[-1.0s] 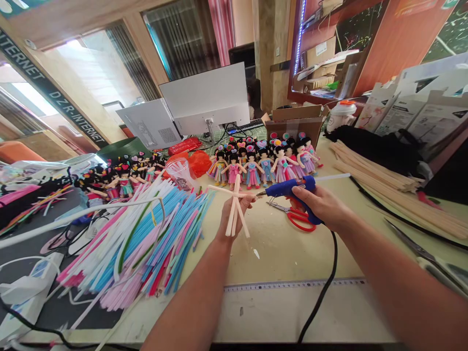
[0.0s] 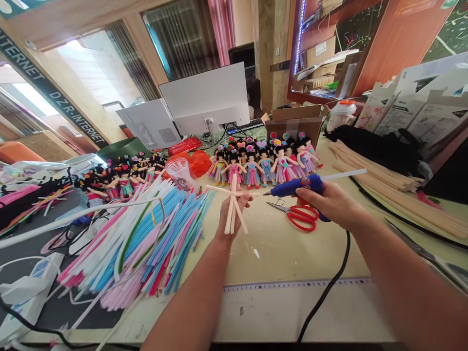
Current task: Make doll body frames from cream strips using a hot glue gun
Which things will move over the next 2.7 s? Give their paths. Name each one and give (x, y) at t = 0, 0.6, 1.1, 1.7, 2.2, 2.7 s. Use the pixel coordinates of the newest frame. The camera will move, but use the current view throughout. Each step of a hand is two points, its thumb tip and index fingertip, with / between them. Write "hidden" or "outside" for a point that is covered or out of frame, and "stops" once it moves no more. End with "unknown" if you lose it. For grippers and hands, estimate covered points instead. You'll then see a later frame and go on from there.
blue hot glue gun: (303, 187) (328, 190) (328, 194) stops
red-handled scissors: (295, 214) (295, 214) (295, 214) (292, 215) (272, 207) (265, 203)
right hand: (294, 190)/(299, 201) (313, 192)/(327, 198) (330, 216)/(345, 227) (283, 208)/(285, 207) (262, 200)/(261, 197) (260, 204)/(263, 207)

